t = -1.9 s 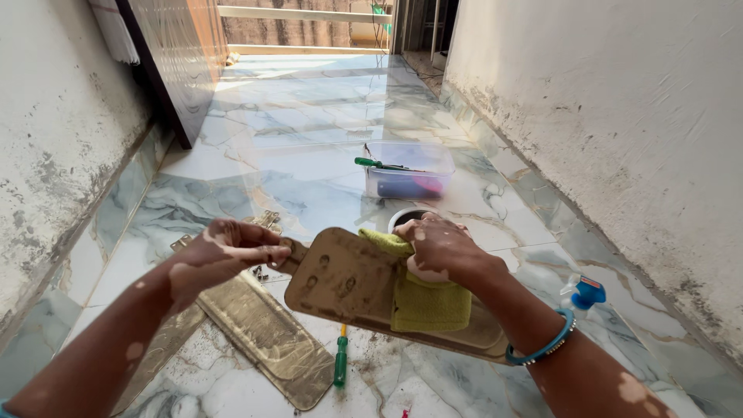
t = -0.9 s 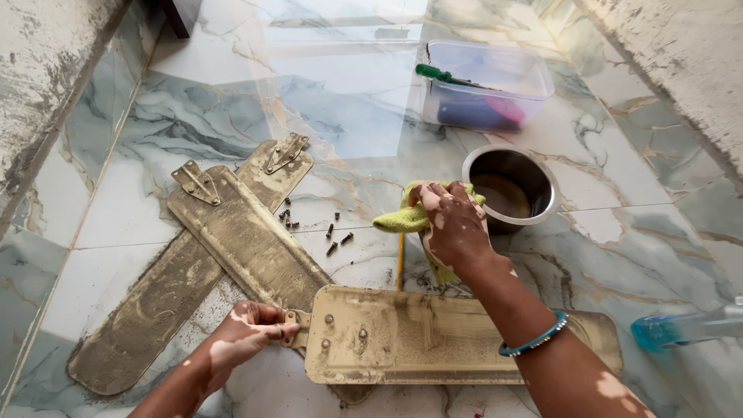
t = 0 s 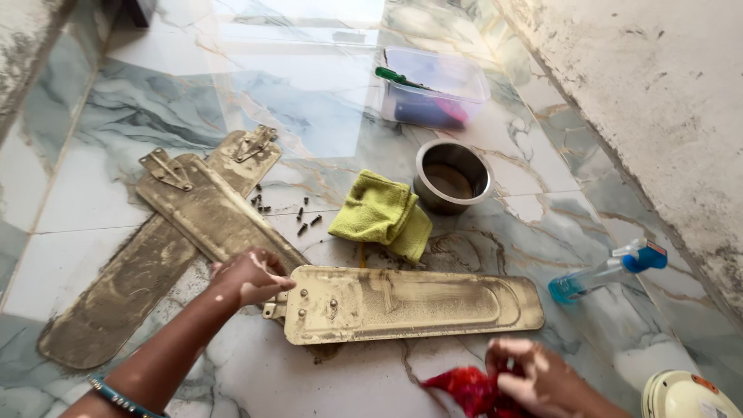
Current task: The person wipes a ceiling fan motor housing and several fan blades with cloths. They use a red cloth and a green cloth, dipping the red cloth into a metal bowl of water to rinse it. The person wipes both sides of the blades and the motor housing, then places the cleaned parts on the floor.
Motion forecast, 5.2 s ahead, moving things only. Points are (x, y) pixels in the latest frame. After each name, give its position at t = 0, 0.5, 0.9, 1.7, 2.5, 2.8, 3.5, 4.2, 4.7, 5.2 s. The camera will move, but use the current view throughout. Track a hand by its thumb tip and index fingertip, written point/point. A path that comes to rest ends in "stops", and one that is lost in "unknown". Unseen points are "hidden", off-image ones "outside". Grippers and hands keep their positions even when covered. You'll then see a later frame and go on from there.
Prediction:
red cloth: (470, 390) (334, 278) (317, 270) (332, 276) (417, 276) (447, 274) (507, 272) (491, 282) (344, 275) (286, 282)
left hand: (297, 286)/(285, 285) (267, 317)/(256, 271) (294, 362)/(293, 269) (313, 349)/(303, 252) (299, 353)/(305, 263) (297, 350)/(303, 262) (299, 353)/(305, 263) (294, 369)/(297, 261) (267, 290)/(254, 297) (265, 292)/(259, 294)
right hand: (500, 381)/(490, 370) (362, 274)/(351, 263) (293, 321)/(295, 272) (333, 318)/(321, 274) (421, 307)/(416, 270) (456, 303)/(452, 268) (516, 287)/(521, 262) (517, 279)/(504, 261) (364, 263)/(360, 256) (289, 324)/(279, 291)

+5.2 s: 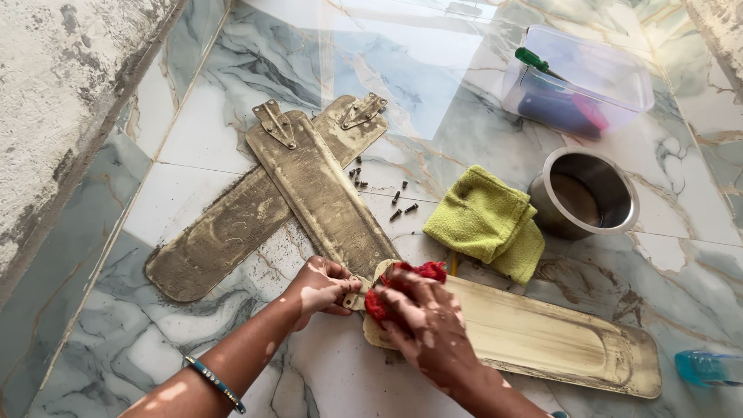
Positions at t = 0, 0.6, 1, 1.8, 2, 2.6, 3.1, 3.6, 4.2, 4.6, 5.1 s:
cream ceiling fan blade: (506, 329) (503, 334) (512, 340) (517, 338) (517, 334) (532, 347) (532, 335) (529, 335) (515, 338) (488, 336) (484, 339)
red cloth: (401, 288) (424, 323) (428, 323) (453, 324) (493, 326) (461, 314) (475, 319) (600, 341) (593, 358) (546, 349) (525, 332)
left hand: (359, 281)/(351, 280) (357, 287)/(353, 293) (359, 294)/(350, 289) (369, 302)/(360, 293) (370, 300)/(362, 292) (420, 356)/(407, 257) (424, 379)/(435, 270) (423, 379)/(438, 267) (487, 396)/(495, 279) (460, 378)/(465, 307) (448, 391)/(467, 293)
right hand: (384, 327)/(380, 288) (424, 371)/(403, 352) (422, 310)/(420, 291) (442, 333)/(455, 296) (486, 330)/(502, 305) (467, 309)/(473, 281) (470, 321)/(476, 302) (601, 340)/(605, 321) (637, 354)/(600, 317) (549, 343)/(550, 318) (517, 352)/(526, 330)

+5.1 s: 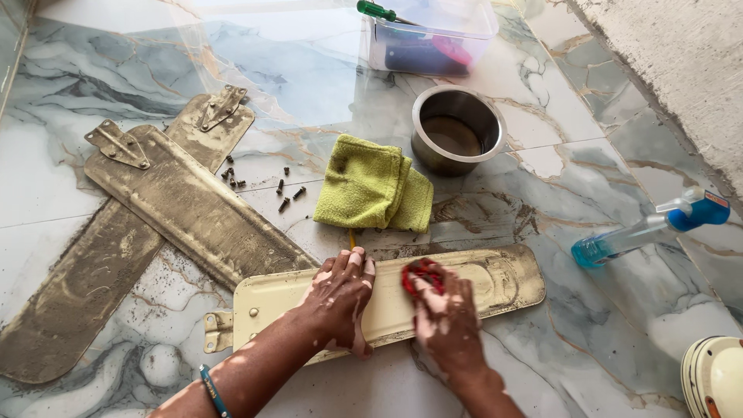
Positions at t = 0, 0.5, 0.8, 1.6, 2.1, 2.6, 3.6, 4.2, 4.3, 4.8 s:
red cloth: (423, 279) (516, 265) (491, 262) (520, 300) (406, 278) (516, 264) (441, 271) (545, 287) (543, 293) (391, 310)
left hand: (365, 360)/(364, 261) (363, 357)/(364, 256) (360, 358)/(362, 258) (354, 357)/(360, 257) (361, 355)/(358, 286) (358, 355)/(361, 257) (357, 357)/(361, 261) (360, 360)/(360, 260) (357, 359)/(359, 261) (298, 391)/(305, 257)
right hand: (421, 299)/(423, 277) (510, 288)/(506, 265) (487, 288)/(477, 263) (506, 317)/(497, 303) (397, 321)/(392, 291) (513, 294)/(510, 255) (441, 307)/(442, 272) (549, 280)/(554, 259) (565, 284)/(555, 263) (409, 289)/(398, 264)

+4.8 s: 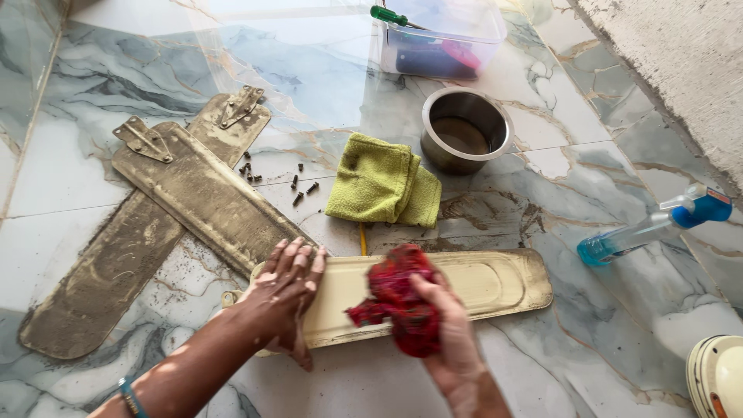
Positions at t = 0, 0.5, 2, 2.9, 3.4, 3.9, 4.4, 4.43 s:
green cloth: (382, 182) (382, 182) (375, 188) (312, 161) (307, 153) (297, 158) stops
red cloth: (401, 300) (328, 316) (519, 148) (453, 146) (435, 190) (397, 282) (394, 404) (398, 406)
round metal bowl: (466, 130) (466, 130) (466, 130) (471, 130) (439, 166) (376, 266) (355, 383) (361, 386)
left hand: (309, 376)/(318, 249) (286, 371)/(301, 257) (391, 247)/(416, 199) (324, 179)/(336, 155) (350, 197)/(347, 177) (298, 235)/(308, 257) (303, 366)/(309, 370) (306, 367)/(311, 370)
right hand: (418, 279)/(408, 257) (326, 348)/(327, 315) (544, 124)/(529, 121) (443, 167)/(447, 150) (440, 210)/(437, 201) (405, 333)/(394, 318) outside outside

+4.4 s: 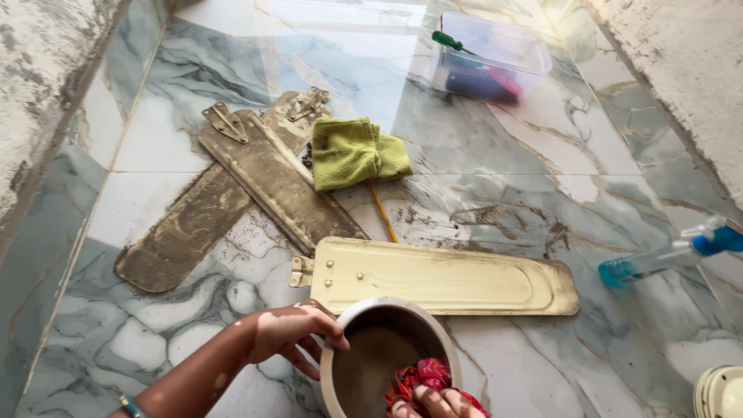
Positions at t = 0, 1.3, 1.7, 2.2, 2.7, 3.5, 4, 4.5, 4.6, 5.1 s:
red cloth: (425, 387) (402, 359) (394, 368) (416, 350) (413, 351) (408, 353) (400, 378) (416, 402) (411, 401) (403, 343)
round metal bowl: (390, 365) (417, 356) stops
left hand: (348, 336)/(347, 343) (370, 339)/(364, 329) (369, 331)/(360, 320) (378, 331)/(368, 325) (378, 337)/(370, 333) (375, 339)/(374, 328) (376, 342)/(377, 336) (380, 338)/(379, 326) (381, 338)/(379, 322) (377, 337)/(374, 329)
right hand: (400, 400)/(401, 396) (423, 370)/(397, 341) (406, 379)/(385, 335) (446, 355)/(430, 343) (385, 369)/(376, 327) (428, 371)/(446, 365) (401, 391)/(404, 343) (396, 370)/(390, 355) (382, 367)/(389, 354) (429, 347)/(419, 333)

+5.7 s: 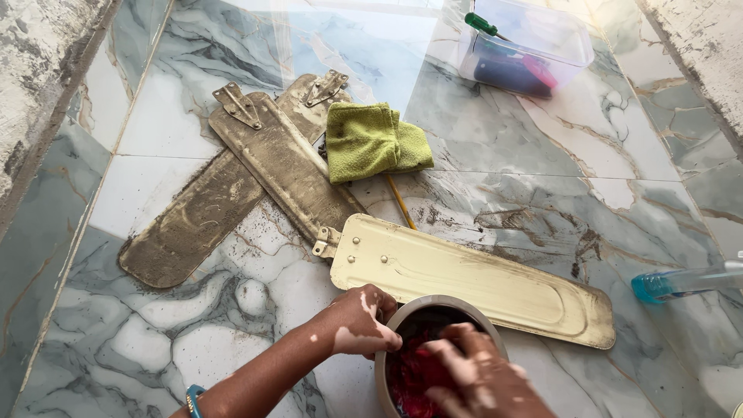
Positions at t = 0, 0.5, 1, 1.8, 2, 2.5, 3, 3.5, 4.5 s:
red cloth: (418, 374) (418, 369) (418, 362) (432, 355) (432, 360) (440, 354) (441, 349) (432, 361) (462, 368)
left hand: (395, 344)/(390, 338) (394, 346)/(390, 318) (425, 303)/(407, 292) (435, 295)/(446, 332) (422, 304)/(441, 337) (421, 326)/(426, 354) (423, 341)/(420, 360) (425, 349)/(418, 365) (449, 402)/(456, 308)
right hand: (433, 394)/(433, 354) (405, 384)/(392, 355) (422, 379)/(422, 327) (430, 350)/(435, 341) (439, 342)/(439, 334) (432, 317)/(434, 351) (434, 331)/(441, 361) (438, 339)/(452, 365) (476, 366)/(469, 332)

